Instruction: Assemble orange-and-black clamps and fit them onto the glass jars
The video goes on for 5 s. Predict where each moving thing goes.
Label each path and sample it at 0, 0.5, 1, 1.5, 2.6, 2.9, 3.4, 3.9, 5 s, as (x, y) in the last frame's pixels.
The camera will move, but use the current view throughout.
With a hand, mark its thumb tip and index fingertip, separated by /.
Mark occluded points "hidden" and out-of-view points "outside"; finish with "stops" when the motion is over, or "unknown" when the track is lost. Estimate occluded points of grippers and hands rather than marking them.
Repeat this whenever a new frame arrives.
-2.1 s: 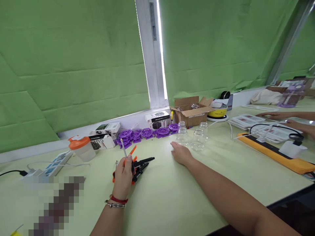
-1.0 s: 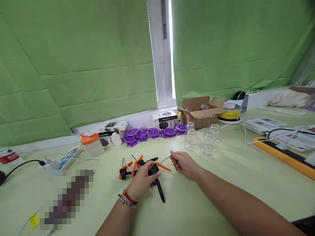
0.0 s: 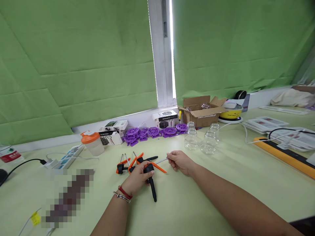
black and orange clamp with metal rod: (149, 170) (147, 173) (142, 174) (143, 182) (131, 180) stops
black and orange clamp with metal rod: (140, 161) (140, 161) (140, 161) (140, 161) (143, 154) (138, 163) (147, 173) (145, 172) (145, 177)
left hand: (155, 171)/(154, 167) (152, 168)/(149, 175) (145, 163)/(144, 176) (149, 171)/(144, 181) (142, 158)/(137, 155) (146, 161)/(144, 155) (155, 175)/(155, 166) (153, 173)/(154, 167) (152, 178)/(151, 179)
right hand: (166, 154)/(169, 159) (166, 158)/(166, 157) (164, 160)/(164, 158) (168, 154)/(167, 154) (157, 158)/(153, 158) (159, 155)/(159, 158) (162, 154)/(168, 161) (162, 155)/(165, 159) (167, 157)/(166, 156)

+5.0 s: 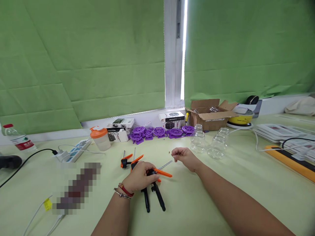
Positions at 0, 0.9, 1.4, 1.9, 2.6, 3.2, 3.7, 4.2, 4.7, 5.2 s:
black and orange clamp with metal rod: (151, 174) (153, 187) stops
black and orange clamp with metal rod: (134, 166) (134, 166) (134, 166) (134, 166) (134, 166) (137, 163) (145, 157) (150, 161) (146, 161) (147, 163)
left hand: (159, 176)/(158, 177) (141, 161)/(134, 162) (141, 162)/(135, 161) (141, 162)/(135, 161) (141, 162)/(135, 162) (142, 164)/(136, 166) (147, 157)/(149, 148) (153, 162)/(156, 156) (151, 161)/(152, 156) (152, 163)/(153, 158)
right hand: (173, 157)/(173, 156) (170, 154)/(170, 148) (169, 152)/(167, 154) (168, 149)/(165, 151) (170, 150)/(168, 151) (168, 152)/(168, 149) (173, 140)/(170, 148) (166, 150)/(172, 158) (165, 152)/(167, 156) (164, 153)/(166, 157)

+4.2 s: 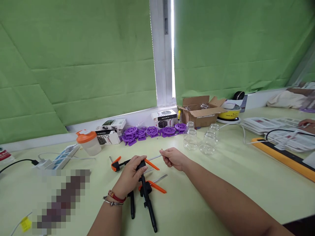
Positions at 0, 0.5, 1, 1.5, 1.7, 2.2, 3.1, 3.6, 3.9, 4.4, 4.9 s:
black and orange clamp with metal rod: (141, 165) (138, 165) (139, 166) (140, 172) (140, 172) (138, 172) (158, 173) stops
black and orange clamp with metal rod: (116, 167) (116, 167) (116, 167) (116, 167) (116, 167) (116, 167) (131, 167) (141, 167) stops
left hand: (145, 165)/(148, 158) (143, 163)/(144, 158) (144, 165)/(145, 160) (144, 166)/(147, 168) (144, 166)/(147, 169) (144, 168)/(143, 170) unknown
right hand: (159, 151)/(165, 158) (158, 153)/(160, 157) (157, 154)/(159, 158) (157, 157)/(159, 156) (158, 159)/(159, 154) (165, 153)/(164, 151) (165, 152)/(162, 151) (159, 145)/(162, 155) (159, 149)/(162, 155) stops

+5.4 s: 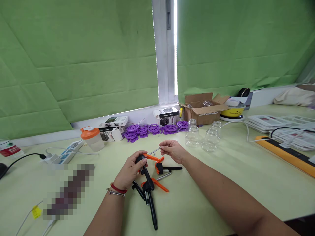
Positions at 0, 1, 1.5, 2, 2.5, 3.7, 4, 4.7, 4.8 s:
black and orange clamp with metal rod: (135, 185) (135, 185) (135, 185) (135, 185) (135, 185) (139, 197) (131, 192) (122, 180) (122, 180)
black and orange clamp with metal rod: (148, 187) (148, 187) (148, 187) (148, 187) (148, 187) (148, 189) (136, 182) (133, 178) (133, 178)
black and orange clamp with metal rod: (159, 168) (159, 168) (159, 168) (159, 168) (159, 168) (159, 168) (158, 163) (154, 154) (154, 154)
black and orange clamp with metal rod: (140, 161) (123, 162) (125, 164) (125, 165) (125, 165) (113, 164) stops
left hand: (146, 158)/(148, 153) (128, 159)/(128, 159) (129, 162)/(128, 164) (130, 161)/(128, 164) (130, 161)/(128, 164) (156, 186)/(159, 177) (143, 175)/(146, 171) (167, 174)/(151, 147) (166, 172)/(152, 147)
right hand: (161, 147)/(161, 145) (167, 147)/(164, 146) (165, 148)/(164, 148) (165, 148)/(163, 149) (164, 146)/(163, 149) (168, 173)/(169, 167) (167, 168)/(168, 167) (161, 158)/(158, 167) (161, 158)/(158, 167)

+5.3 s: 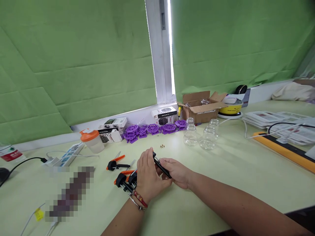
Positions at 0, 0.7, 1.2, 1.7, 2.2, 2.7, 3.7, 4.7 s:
black and orange clamp with metal rod: (154, 156) (152, 157) (153, 160) (155, 163) (155, 163) (155, 163) (155, 163) (122, 151)
left hand: (166, 174)/(154, 149) (164, 170)/(151, 149) (161, 170)/(152, 151) (162, 171)/(154, 152) (161, 171)/(154, 153) (162, 171)/(155, 152) (162, 171)/(155, 153) (136, 155)/(124, 145)
right hand: (159, 159)/(157, 169) (163, 155)/(155, 163) (161, 157)/(156, 159) (160, 159)/(156, 164) (160, 159)/(156, 164) (160, 160)/(156, 164) (161, 159)/(157, 164) (153, 171)/(147, 167)

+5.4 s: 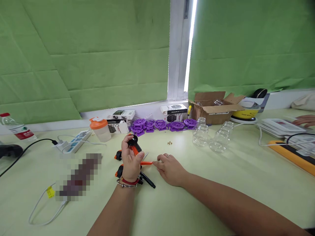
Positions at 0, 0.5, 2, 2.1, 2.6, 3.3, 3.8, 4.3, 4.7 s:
black and orange clamp with metal rod: (133, 141) (152, 146) (151, 152) (151, 152) (149, 155) stops
small metal spring: hidden hidden hidden hidden (177, 154) (174, 155) (170, 157) (165, 157) (167, 164)
left hand: (141, 151)/(134, 137) (133, 145)/(153, 142) (156, 157)/(153, 154) (157, 157)/(154, 153) (168, 158)/(170, 157) (175, 167)/(176, 163) (172, 171)/(171, 169) (169, 173)/(167, 168) (166, 168)/(167, 170)
right hand: (159, 168)/(153, 164) (170, 154)/(171, 149) (179, 151)/(181, 154) (180, 149)/(182, 153) (181, 147)/(184, 151) (181, 149)/(182, 150) (174, 146)/(172, 145) unknown

